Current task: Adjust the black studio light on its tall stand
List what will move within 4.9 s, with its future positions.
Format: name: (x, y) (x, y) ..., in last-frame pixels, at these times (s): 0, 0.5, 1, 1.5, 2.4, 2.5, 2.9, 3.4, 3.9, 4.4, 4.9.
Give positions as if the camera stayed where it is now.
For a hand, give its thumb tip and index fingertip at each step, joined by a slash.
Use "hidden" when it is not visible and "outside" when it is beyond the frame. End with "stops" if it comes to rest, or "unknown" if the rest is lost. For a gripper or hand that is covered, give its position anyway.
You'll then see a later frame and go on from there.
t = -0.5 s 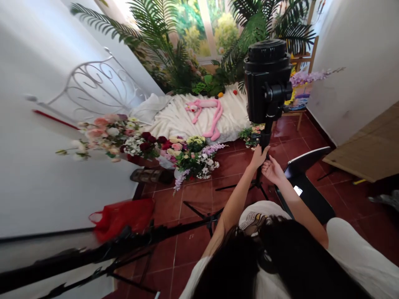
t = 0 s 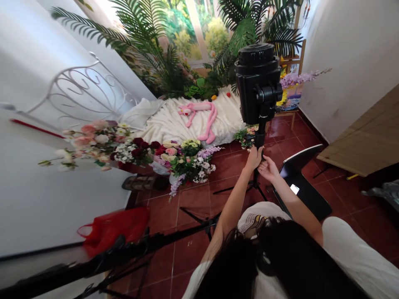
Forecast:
cylindrical black studio light on stand: (259, 93) (260, 92) (257, 91) (249, 90) (254, 54) stops
right hand: (261, 154)/(269, 164) (260, 159)/(270, 164) (256, 152)/(262, 140) (250, 146)/(252, 143) (246, 129)/(251, 122) (250, 132)/(255, 120) (264, 162)/(263, 162) (261, 160)/(266, 155) (264, 154)/(265, 155) (266, 156)/(266, 159) (262, 163)/(264, 159)

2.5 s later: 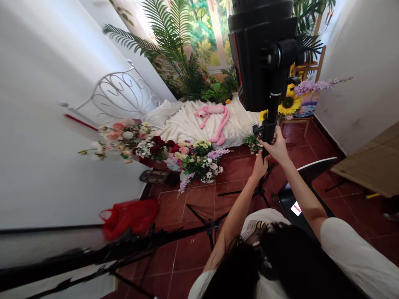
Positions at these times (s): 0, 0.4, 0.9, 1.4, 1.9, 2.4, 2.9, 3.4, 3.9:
right hand: (258, 140)/(265, 129) (271, 173)/(270, 173) (268, 170)/(273, 165) (272, 164)/(273, 165) (273, 166)/(273, 169) (269, 173)/(271, 169) (268, 168)/(271, 165) (269, 167)/(272, 164) (267, 165)/(271, 164)

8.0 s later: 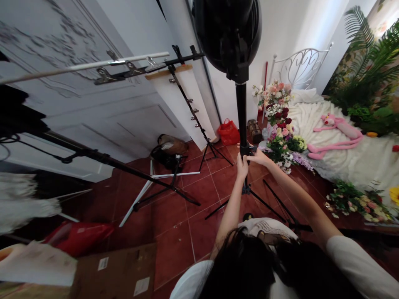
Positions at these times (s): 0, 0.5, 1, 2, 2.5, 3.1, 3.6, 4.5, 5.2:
round black studio light on tall stand: (241, 94) (240, 89) (228, 76) (240, 82) (241, 84) (241, 85) (240, 86) (240, 88) (239, 91)

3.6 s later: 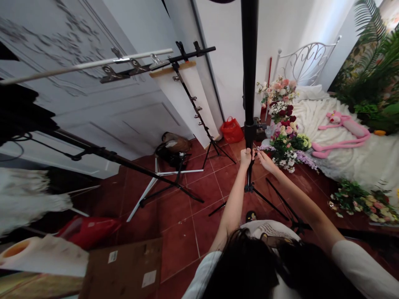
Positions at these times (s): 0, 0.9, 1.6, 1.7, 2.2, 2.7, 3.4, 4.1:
round black studio light on tall stand: (249, 83) (250, 85) (251, 87) (251, 87) (251, 88) (256, 139) stops
left hand: (247, 149)/(253, 157) (247, 146)/(254, 156) (247, 148)/(254, 156) (247, 148)/(253, 157) (250, 150)/(255, 155) (272, 176)/(268, 177) outside outside
right hand: (256, 153)/(255, 154) (256, 150)/(254, 153) (258, 149)/(254, 155) (257, 148)/(256, 155) (263, 160)/(262, 161) (303, 195)/(303, 194) (375, 245)/(373, 244) (393, 253)/(382, 265)

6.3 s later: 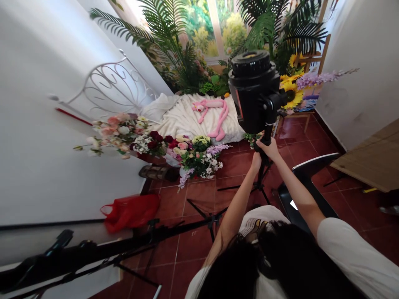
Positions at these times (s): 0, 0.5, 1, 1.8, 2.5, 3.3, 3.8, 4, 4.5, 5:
cylindrical black studio light on stand: (257, 98) (262, 93) (264, 94) (263, 95) (263, 94) (263, 95) (263, 94) (263, 95) (263, 92) (263, 92)
right hand: (254, 140)/(260, 140) (256, 140)/(261, 141) (268, 166)/(274, 163) (266, 163)/(271, 167) (269, 160)/(269, 166) (264, 163)/(271, 165) (266, 160)/(274, 166) (266, 160)/(272, 167) (256, 173)/(258, 174) (236, 177)/(236, 179)

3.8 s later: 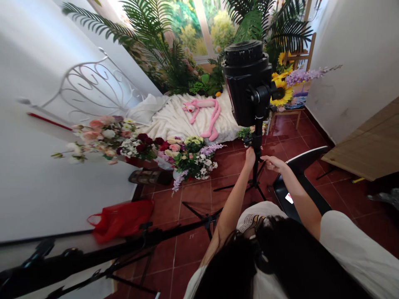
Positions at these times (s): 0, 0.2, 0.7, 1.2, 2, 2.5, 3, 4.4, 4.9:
round black studio light on tall stand: (65, 264) (65, 264) (65, 264) (65, 264) outside outside outside outside outside
left hand: (253, 143)/(259, 149) (253, 142)/(258, 149) (246, 168)/(250, 171) (182, 236)/(188, 232) unknown
right hand: (258, 157)/(267, 162) (258, 157)/(264, 163) (250, 170)/(251, 171) (229, 175)/(229, 177) (147, 212)/(145, 212) (133, 226)/(158, 220) (136, 224)/(151, 225) (127, 240)/(144, 228) unknown

